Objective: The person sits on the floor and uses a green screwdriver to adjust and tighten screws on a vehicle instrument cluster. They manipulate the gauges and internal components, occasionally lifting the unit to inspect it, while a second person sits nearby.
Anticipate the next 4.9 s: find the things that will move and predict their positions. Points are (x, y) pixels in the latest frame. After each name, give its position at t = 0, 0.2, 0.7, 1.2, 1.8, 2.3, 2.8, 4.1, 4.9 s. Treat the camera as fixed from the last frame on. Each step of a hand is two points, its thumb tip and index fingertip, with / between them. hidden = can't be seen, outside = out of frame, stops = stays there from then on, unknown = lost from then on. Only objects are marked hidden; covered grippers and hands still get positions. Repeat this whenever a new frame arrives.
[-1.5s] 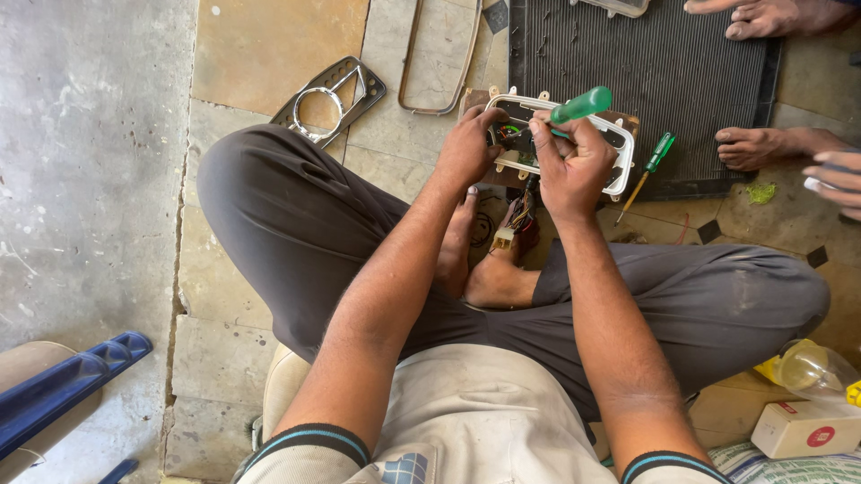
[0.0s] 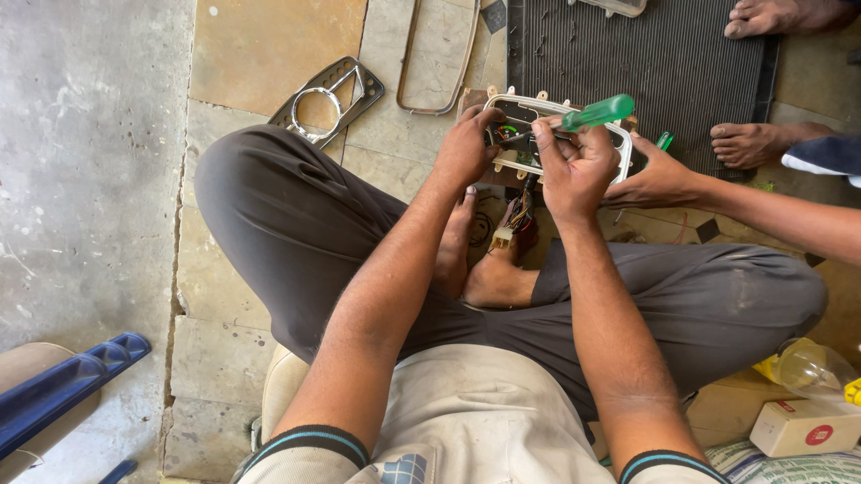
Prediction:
large green-handled screwdriver: (576, 120) (589, 121) (584, 127) (577, 129) (581, 127) (587, 125) (576, 127) (576, 119) (549, 124)

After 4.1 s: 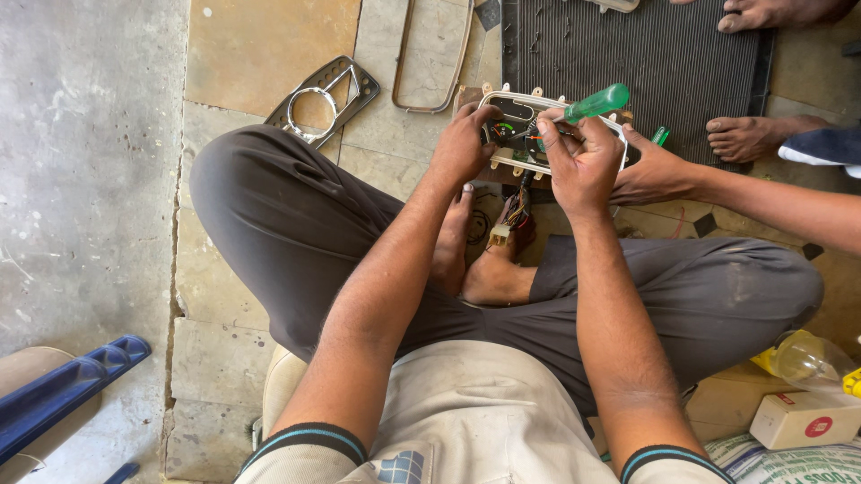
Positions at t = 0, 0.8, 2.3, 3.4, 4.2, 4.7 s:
large green-handled screwdriver: (573, 113) (546, 119) (565, 100) (552, 101) (556, 101) (562, 96)

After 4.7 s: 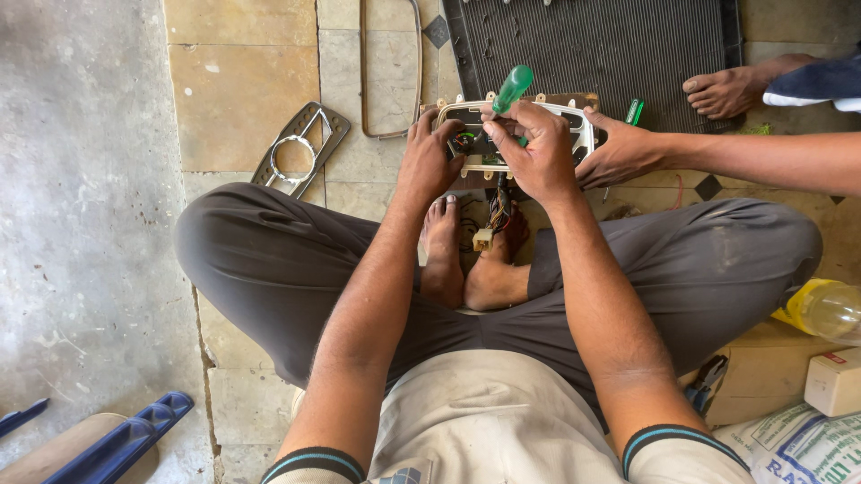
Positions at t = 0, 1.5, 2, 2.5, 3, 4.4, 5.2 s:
large green-handled screwdriver: (500, 104) (554, 88) (668, 105) (691, 105) (692, 107) (639, 127) (638, 129)
left hand: (460, 162)/(461, 126) (462, 154)/(472, 143) (468, 154)/(467, 153) (465, 146)/(465, 132) (468, 149)/(467, 137) (427, 99)/(420, 100) (546, 216)/(554, 178)
right hand: (486, 125)/(485, 109) (528, 111)/(526, 92) (634, 127)/(630, 107) (653, 129)/(651, 109) (657, 127)/(653, 110) (616, 132)/(617, 120) (613, 131)/(612, 123)

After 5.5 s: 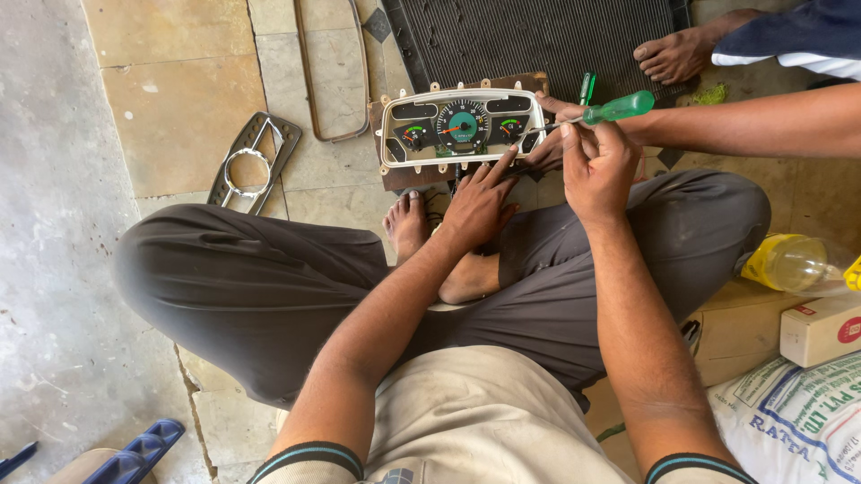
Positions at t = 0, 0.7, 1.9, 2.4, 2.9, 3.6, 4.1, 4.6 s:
large green-handled screwdriver: (591, 116) (587, 98) (593, 98) (591, 99) (587, 99) (580, 105) (581, 102) (588, 102)
left hand: (514, 211)/(516, 179) (509, 178)/(504, 161) (493, 150)/(493, 112) stops

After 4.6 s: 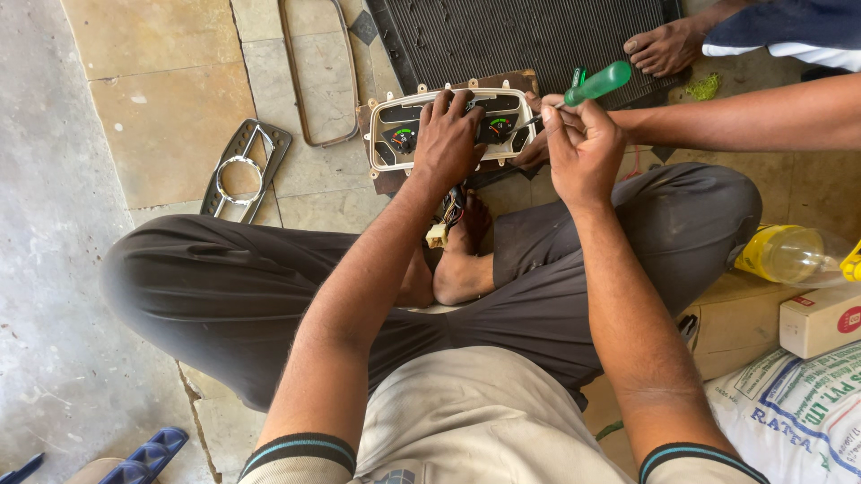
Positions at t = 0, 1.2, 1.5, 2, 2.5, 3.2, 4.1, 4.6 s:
large green-handled screwdriver: (574, 97) (570, 107) (539, 133) (482, 113) (611, 87) (581, 101) (575, 102) (566, 108)
left hand: (479, 150)/(480, 111) (481, 151)/(480, 112) (481, 152)/(481, 116) (501, 148)/(486, 97) (486, 153)/(483, 107) stops
right hand: (549, 110)/(547, 101) (547, 117)/(550, 107) (546, 125)/(544, 112) (514, 139)/(513, 126) (573, 110)/(573, 93) (548, 116)/(545, 105) (544, 117)/(541, 108) (536, 122)/(539, 106)

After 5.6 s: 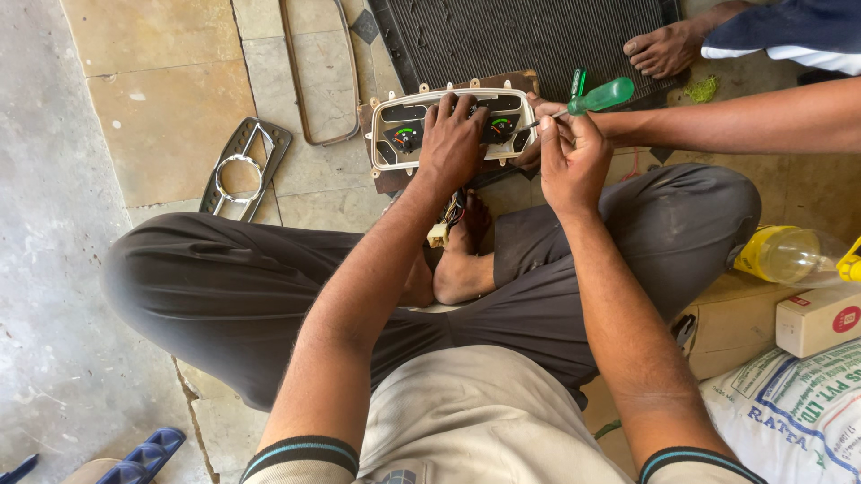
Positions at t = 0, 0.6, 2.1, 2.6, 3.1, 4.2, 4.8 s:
large green-handled screwdriver: (577, 106) (578, 114) (558, 118) (557, 114) (546, 123) (552, 128) (563, 124)
right hand: (542, 119)/(541, 115) (542, 118)/(546, 115) (528, 127)/(527, 102) (528, 126)/(527, 101) (516, 126)/(519, 117) (554, 130)/(580, 76) (559, 116)/(579, 75)

